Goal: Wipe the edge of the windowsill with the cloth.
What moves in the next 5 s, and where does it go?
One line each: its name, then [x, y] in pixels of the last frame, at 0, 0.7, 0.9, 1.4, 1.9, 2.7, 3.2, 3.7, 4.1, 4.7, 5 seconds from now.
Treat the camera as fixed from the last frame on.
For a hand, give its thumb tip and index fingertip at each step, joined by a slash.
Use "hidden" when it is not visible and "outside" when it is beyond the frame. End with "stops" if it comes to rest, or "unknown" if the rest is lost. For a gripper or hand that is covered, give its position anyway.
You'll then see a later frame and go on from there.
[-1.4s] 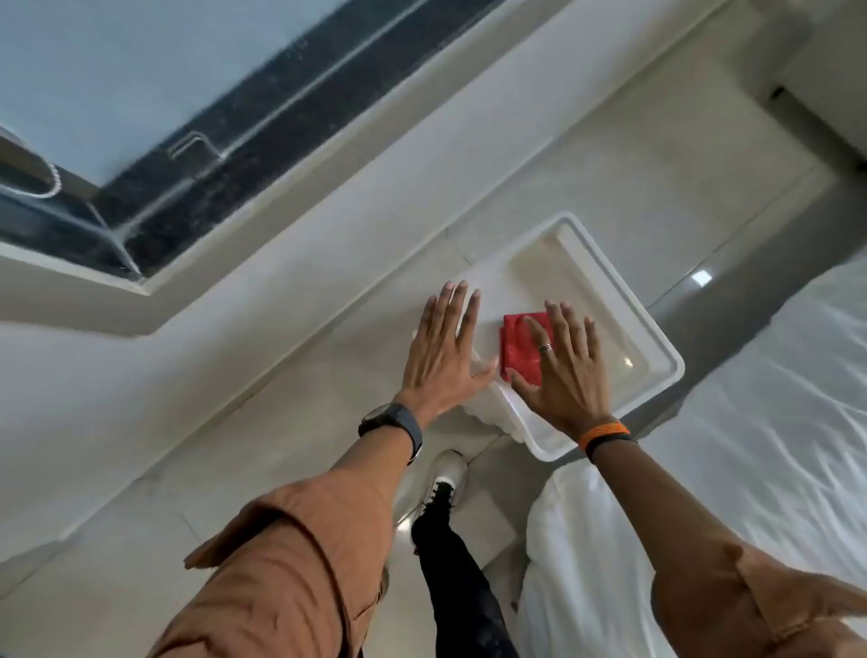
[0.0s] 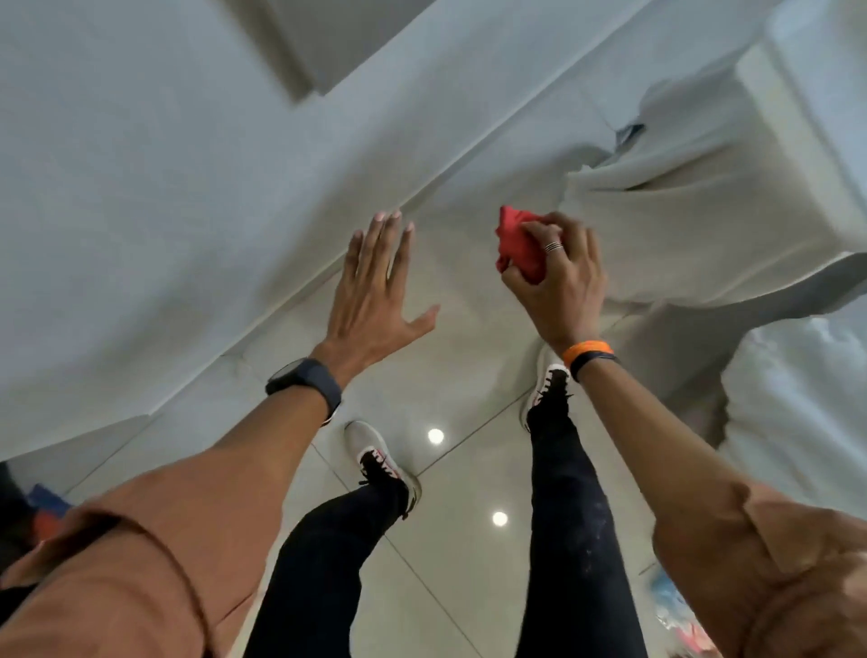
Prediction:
red cloth: [520, 244] [383, 264] [367, 257] [362, 259] [358, 262] [335, 277] [307, 302] [347, 271] [308, 300] [322, 293] [318, 291]
left hand: [434, 302]/[401, 223] [340, 290]/[327, 249] [328, 283]/[328, 249] [315, 287]/[331, 262] [312, 284]/[333, 264] unknown
right hand: [510, 265]/[528, 230] [380, 275]/[387, 257] [364, 266]/[377, 247] [367, 267]/[372, 254] [363, 271]/[367, 258] [342, 282]/[348, 284] [308, 303]/[322, 304] [345, 279]/[352, 273] [309, 303]/[320, 304] [324, 302]/[326, 297] [319, 294]/[330, 294]

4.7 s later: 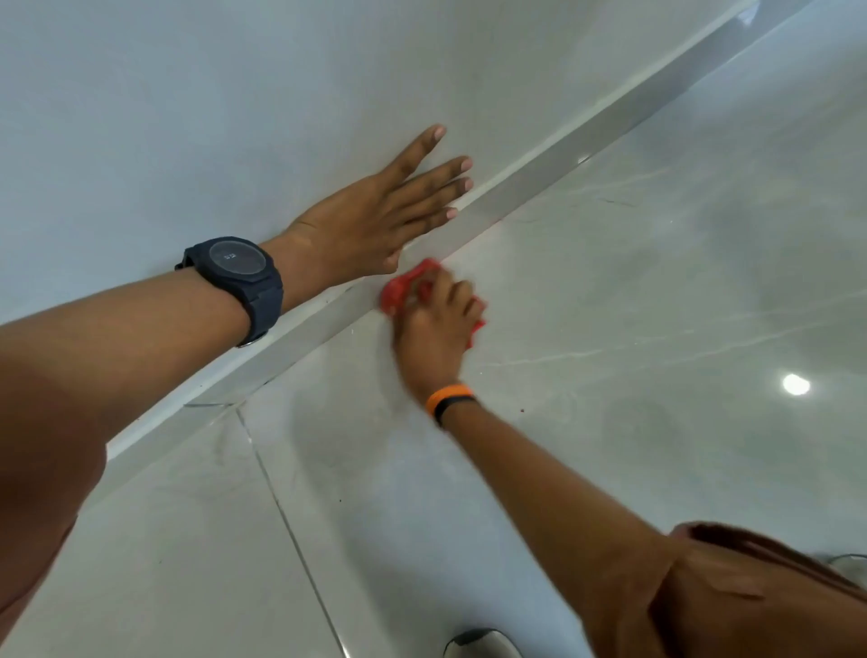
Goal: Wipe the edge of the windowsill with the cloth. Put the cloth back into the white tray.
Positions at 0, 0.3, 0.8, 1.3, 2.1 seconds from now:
red cloth: [417, 290] [410, 286] [447, 264] [339, 365] hidden
right hand: [419, 310]/[426, 300] [412, 292]/[434, 295] [438, 283]/[456, 277] [352, 370]/[357, 362] unknown

